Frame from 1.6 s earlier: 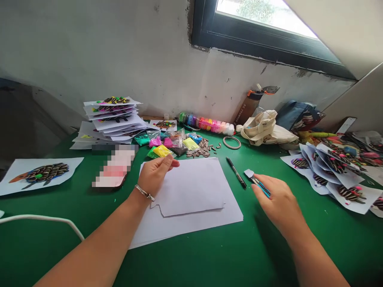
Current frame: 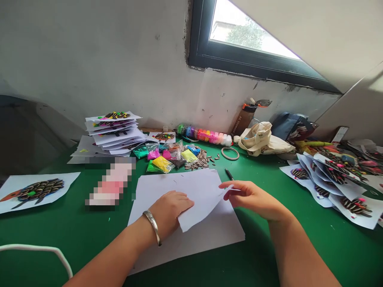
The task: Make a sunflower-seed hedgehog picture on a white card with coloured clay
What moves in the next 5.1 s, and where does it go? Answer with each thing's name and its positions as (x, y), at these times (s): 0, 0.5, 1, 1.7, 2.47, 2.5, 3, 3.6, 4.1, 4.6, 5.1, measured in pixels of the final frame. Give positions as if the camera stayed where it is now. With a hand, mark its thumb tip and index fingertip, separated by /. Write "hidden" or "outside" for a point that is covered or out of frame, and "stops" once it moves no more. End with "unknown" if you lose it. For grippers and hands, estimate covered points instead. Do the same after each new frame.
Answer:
stack of small white paper sheets: (203, 204) (198, 190) (195, 187) (197, 192) (197, 191) (197, 192) (195, 194) (193, 189) (200, 191) (205, 199) (203, 198)
left hand: (187, 213)/(197, 210) (183, 193)/(180, 190) (182, 191)/(179, 185) (185, 185)/(182, 188) (181, 180)/(175, 197) (181, 180)/(174, 197) (179, 178)/(174, 194) (177, 175)/(171, 188) (181, 182)/(180, 186) (182, 188)/(182, 177) (180, 185)/(180, 180)
right hand: (231, 199)/(220, 190) (215, 189)/(212, 192) (212, 181)/(215, 191) (217, 177)/(215, 184) (215, 177)/(208, 181) (215, 178)/(208, 181) (215, 179)/(207, 179) (214, 179)/(207, 185) (219, 179)/(210, 175) (222, 186)/(218, 180) (224, 185)/(220, 177)

